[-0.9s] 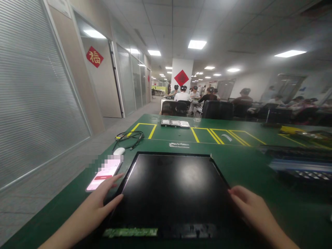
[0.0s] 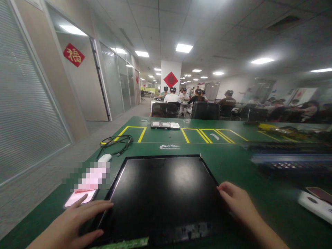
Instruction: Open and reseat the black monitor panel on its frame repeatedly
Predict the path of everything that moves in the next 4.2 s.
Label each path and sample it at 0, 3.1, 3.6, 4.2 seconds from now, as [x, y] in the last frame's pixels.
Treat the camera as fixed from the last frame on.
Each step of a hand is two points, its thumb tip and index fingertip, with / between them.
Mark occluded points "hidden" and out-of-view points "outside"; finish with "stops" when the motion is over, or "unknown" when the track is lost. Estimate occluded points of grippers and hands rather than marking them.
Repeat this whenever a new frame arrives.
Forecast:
left hand: [98, 227]/[110, 207] [96, 232]/[111, 217] [101, 229]/[112, 223] [102, 218]/[110, 207]

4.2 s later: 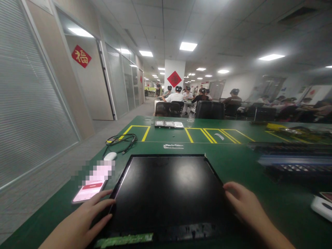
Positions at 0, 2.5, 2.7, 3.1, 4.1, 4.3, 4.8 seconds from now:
left hand: [108, 214]/[115, 204] [109, 207]/[117, 204] [109, 207]/[117, 202] [109, 205]/[120, 191] [109, 197]/[109, 186] [114, 199]/[111, 187] [117, 198]/[116, 188]
right hand: [226, 191]/[222, 191] [232, 201]/[222, 192] [231, 200]/[221, 192] [230, 197]/[222, 193] stops

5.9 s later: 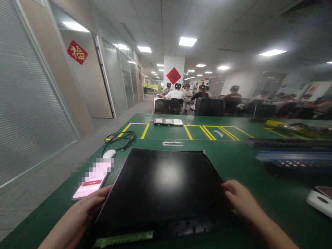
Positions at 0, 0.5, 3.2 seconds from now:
left hand: [113, 196]/[116, 188] [108, 196]/[111, 179] [111, 207]/[124, 193]

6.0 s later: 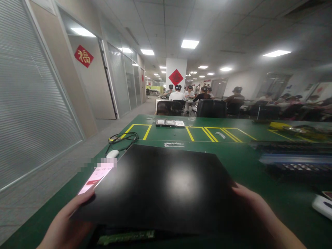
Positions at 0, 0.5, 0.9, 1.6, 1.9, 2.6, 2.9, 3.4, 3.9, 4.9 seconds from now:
black monitor panel: [167, 185] [150, 178] [149, 178] [158, 180] [163, 181] [164, 182] stops
right hand: [230, 188]/[219, 179] [227, 188]/[216, 178] [228, 185]/[219, 179] [229, 179]/[226, 181] [229, 180]/[229, 182] [228, 182]/[227, 187] [226, 184]/[227, 189] [224, 188]/[225, 191] [224, 189]/[223, 193] [224, 190]/[222, 190]

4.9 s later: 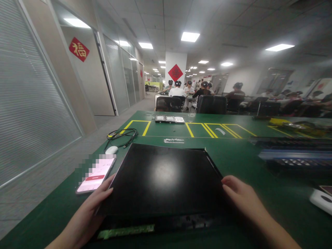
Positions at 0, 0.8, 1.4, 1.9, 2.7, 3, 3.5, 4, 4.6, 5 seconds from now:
left hand: [116, 183]/[118, 171] [118, 185]/[119, 170] [118, 185]/[118, 171] [116, 184]/[117, 171] [115, 183]/[118, 171] [112, 184]/[117, 173] [113, 185]/[117, 174] [118, 188]/[120, 177] [119, 195]/[121, 182] [119, 195]/[121, 183]

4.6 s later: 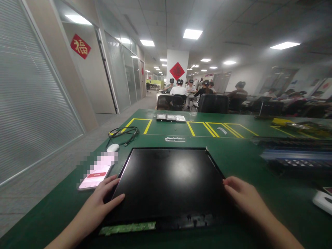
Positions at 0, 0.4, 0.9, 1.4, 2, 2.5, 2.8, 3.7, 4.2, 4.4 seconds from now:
left hand: [121, 192]/[122, 179] [121, 192]/[122, 181] [119, 205]/[126, 188] [110, 216]/[125, 198] [110, 216]/[127, 199] [111, 216]/[129, 205] stops

